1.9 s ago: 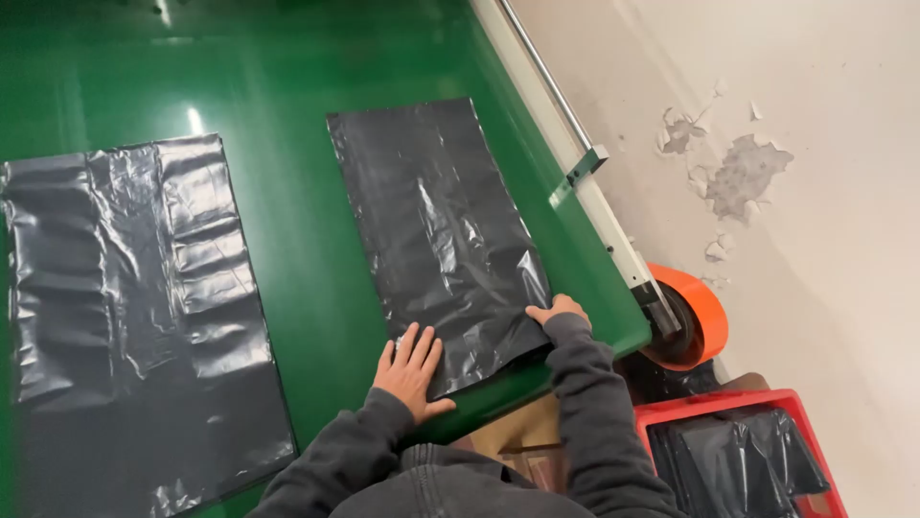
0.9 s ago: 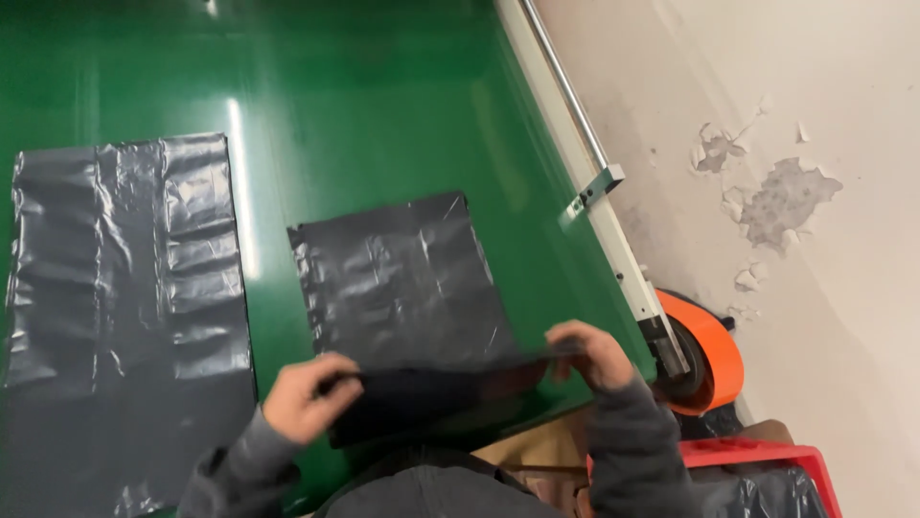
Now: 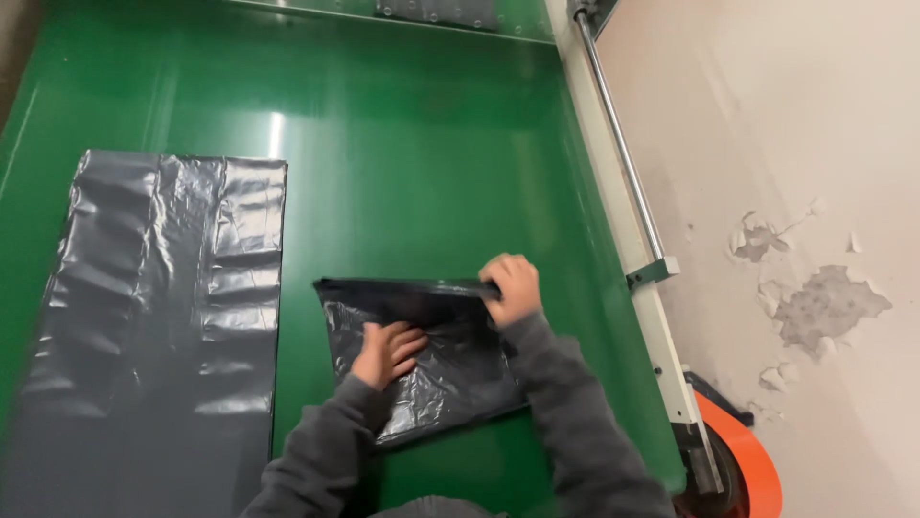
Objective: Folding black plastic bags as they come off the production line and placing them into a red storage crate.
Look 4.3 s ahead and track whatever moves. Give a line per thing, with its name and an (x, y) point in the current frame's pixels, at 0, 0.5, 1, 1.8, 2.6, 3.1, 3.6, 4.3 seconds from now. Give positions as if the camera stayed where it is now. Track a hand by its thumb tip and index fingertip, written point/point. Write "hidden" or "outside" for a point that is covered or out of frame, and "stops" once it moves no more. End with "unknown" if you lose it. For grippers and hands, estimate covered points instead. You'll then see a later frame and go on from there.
black plastic bag: (431, 360) (425, 410) (475, 394) (513, 398) stops
black plastic bag: (155, 331) (155, 331) (155, 331) (193, 340) (295, 351) (343, 342) (339, 338) (322, 364)
left hand: (383, 320)/(413, 322) (360, 436)/(320, 388) (436, 436)/(442, 430) (338, 495)/(296, 444) outside (199, 305)/(190, 293) (276, 327)/(269, 311) (168, 417)/(153, 383)
right hand: (486, 292)/(485, 279) (515, 430)/(505, 417) (460, 463)/(437, 443) (455, 439)/(450, 411) (368, 508)/(361, 496) (391, 285)/(399, 258) (348, 263)/(349, 241) (377, 404)/(359, 398)

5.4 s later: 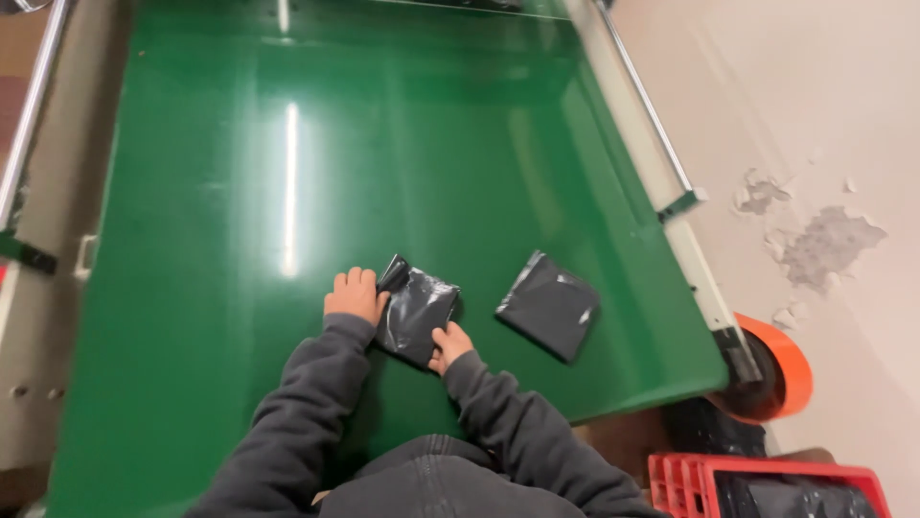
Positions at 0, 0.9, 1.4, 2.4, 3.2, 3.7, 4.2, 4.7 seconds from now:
black plastic bag: (548, 307) (531, 317) (625, 358) hidden hidden hidden hidden hidden
black plastic bag: (417, 312) (531, 291) (621, 347) hidden hidden hidden hidden hidden
black plastic bag: hidden hidden hidden (535, 56) (543, 206) (547, 255) (551, 263) (543, 269)
left hand: (389, 295)/(368, 282) (522, 274)/(500, 262) (613, 346)/(639, 324) (544, 381)/(543, 366) (494, 392)/(489, 373) (532, 403)/(539, 361) (535, 381)/(524, 355) (458, 341)/(455, 333)
right hand: (432, 329)/(431, 326) (551, 287)/(567, 272) (625, 354)/(634, 319) (906, 456)/outside (604, 282)/(629, 266) (600, 318)/(640, 304) (619, 289)/(613, 265) (654, 308)/(630, 312)

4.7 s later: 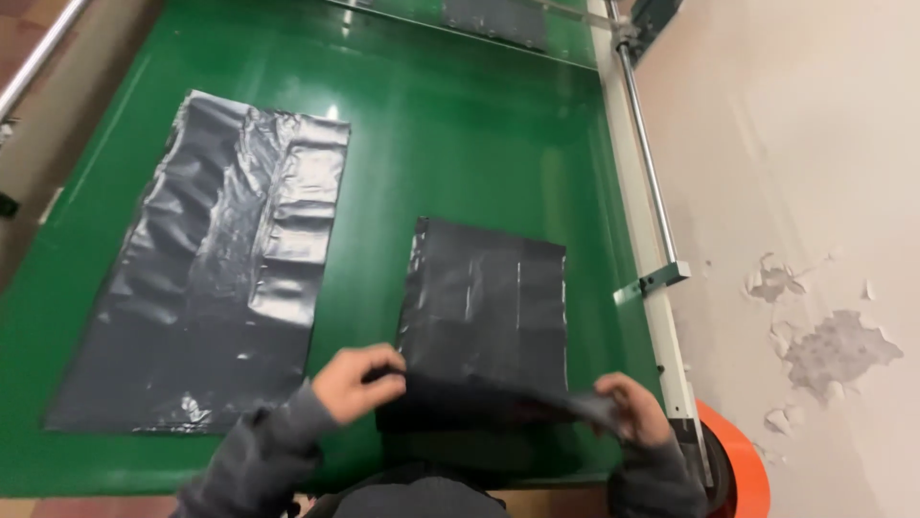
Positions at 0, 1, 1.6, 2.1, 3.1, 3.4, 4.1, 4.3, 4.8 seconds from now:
black plastic bag: (484, 328) (479, 300) (481, 331) (505, 353) (543, 345) stops
black plastic bag: (216, 266) (216, 266) (216, 266) (216, 266) (236, 275) (251, 267) (336, 335) (351, 315) (336, 306)
left hand: (400, 384)/(401, 374) (412, 259)/(446, 280) (411, 383)/(413, 336) (470, 406)/(471, 403) (312, 432)/(277, 373) (317, 413)/(302, 385) (238, 298)/(236, 290) (280, 234)/(269, 226) (315, 277)/(317, 279)
right hand: (632, 390)/(606, 390) (543, 267)/(546, 256) (551, 384)/(545, 368) (468, 420)/(458, 395) (393, 372)/(378, 345) (347, 384)/(335, 340) (427, 304)/(429, 290) (424, 258)/(428, 246) (391, 245)/(396, 233)

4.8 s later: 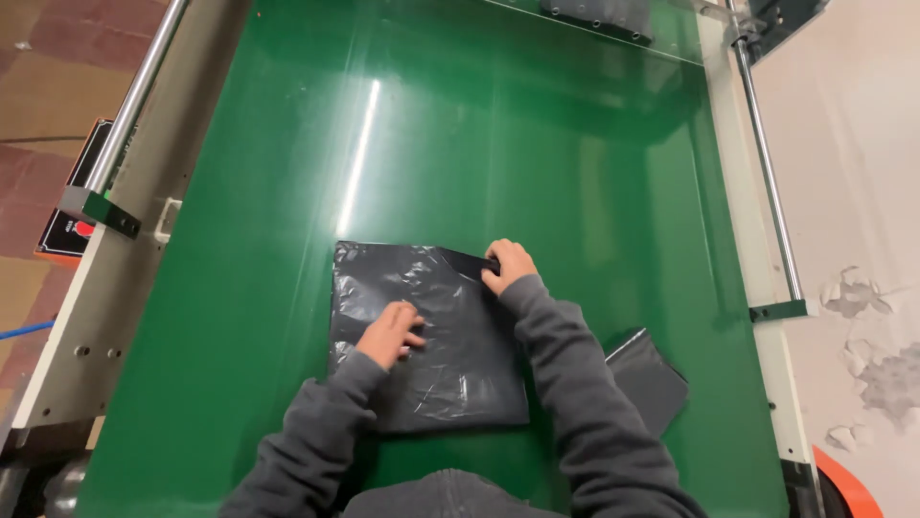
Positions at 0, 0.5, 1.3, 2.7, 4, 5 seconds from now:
black plastic bag: (648, 381) (648, 381) (648, 381) (652, 435) hidden hidden
black plastic bag: (428, 338) (419, 384) (469, 385) (587, 374) hidden hidden
black plastic bag: hidden hidden hidden hidden (692, 170) (608, 327)
left hand: (418, 317)/(411, 310) (332, 398)/(320, 360) (441, 362)/(430, 376) (635, 400)/(649, 382) (575, 477)/(580, 467) (559, 493)/(561, 424)
right hand: (484, 275)/(490, 262) (505, 431)/(495, 424) (489, 425)/(478, 417) (664, 424)/(730, 397) outside (642, 419)/(675, 421)

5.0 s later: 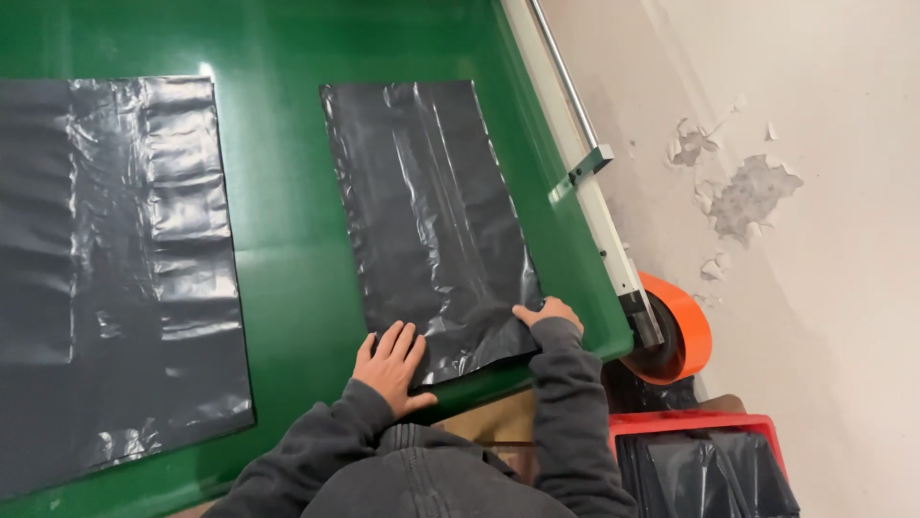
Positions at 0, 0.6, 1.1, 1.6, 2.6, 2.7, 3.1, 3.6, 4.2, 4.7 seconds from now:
black plastic bag: (428, 230) (440, 276) (424, 280) (419, 270) (449, 310) (461, 299) (474, 316) (489, 294) stops
black plastic bag: (115, 281) (115, 281) (115, 281) (115, 281) (115, 281) (115, 281) (115, 281) (140, 275) (179, 283) (268, 291)
left hand: (434, 399)/(421, 338) (367, 413)/(376, 394) (359, 218)/(344, 212) (355, 252)/(393, 263) (424, 375)/(422, 370) (437, 311)/(432, 330) (449, 296)/(434, 293) (288, 384)/(248, 334) (283, 400)/(272, 388) (173, 371)/(172, 358)
right hand: (517, 314)/(549, 307) (593, 348)/(580, 340) (489, 227)/(504, 222) (463, 214)/(463, 201) (433, 383)/(414, 354) (445, 374)/(427, 359) (494, 335)/(482, 326) (400, 336)/(389, 310) (294, 398)/(260, 365) (386, 292)/(387, 282)

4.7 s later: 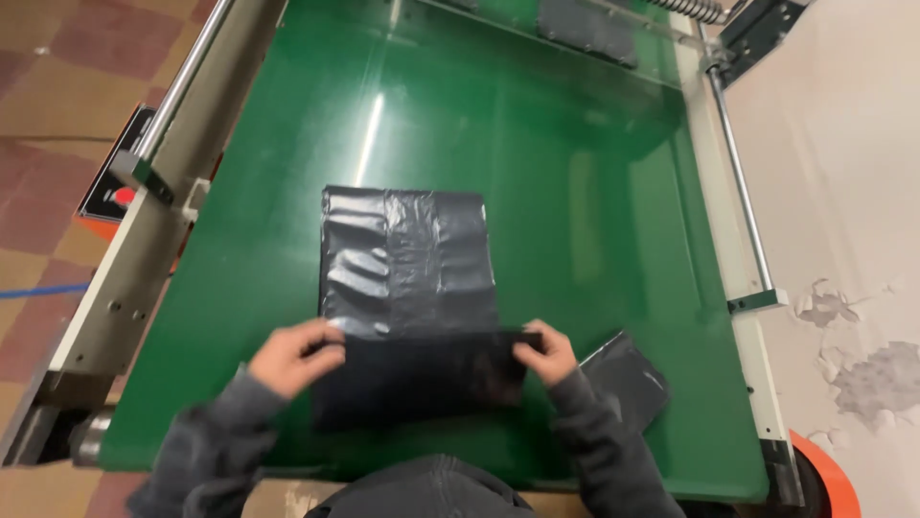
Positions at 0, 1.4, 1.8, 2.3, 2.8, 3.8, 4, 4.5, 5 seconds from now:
black plastic bag: (628, 381) (628, 381) (628, 381) (628, 381) (628, 381) (606, 385) (676, 442) outside hidden
black plastic bag: (414, 309) (404, 296) (412, 318) (428, 304) (554, 348) (581, 356) (630, 413) outside hidden
left hand: (339, 357)/(339, 345) (338, 294)/(305, 266) (370, 389)/(380, 378) (412, 285)/(392, 280) (541, 326)/(526, 315) (591, 338)/(585, 317) (662, 420)/(672, 399) (650, 423)/(658, 397) (580, 389)/(582, 362)
right hand: (517, 347)/(520, 338) (478, 314)/(472, 303) (393, 384)/(376, 365) (453, 322)/(448, 325) (586, 350)/(610, 340) (623, 361)/(658, 337) (668, 424)/(689, 399) outside outside

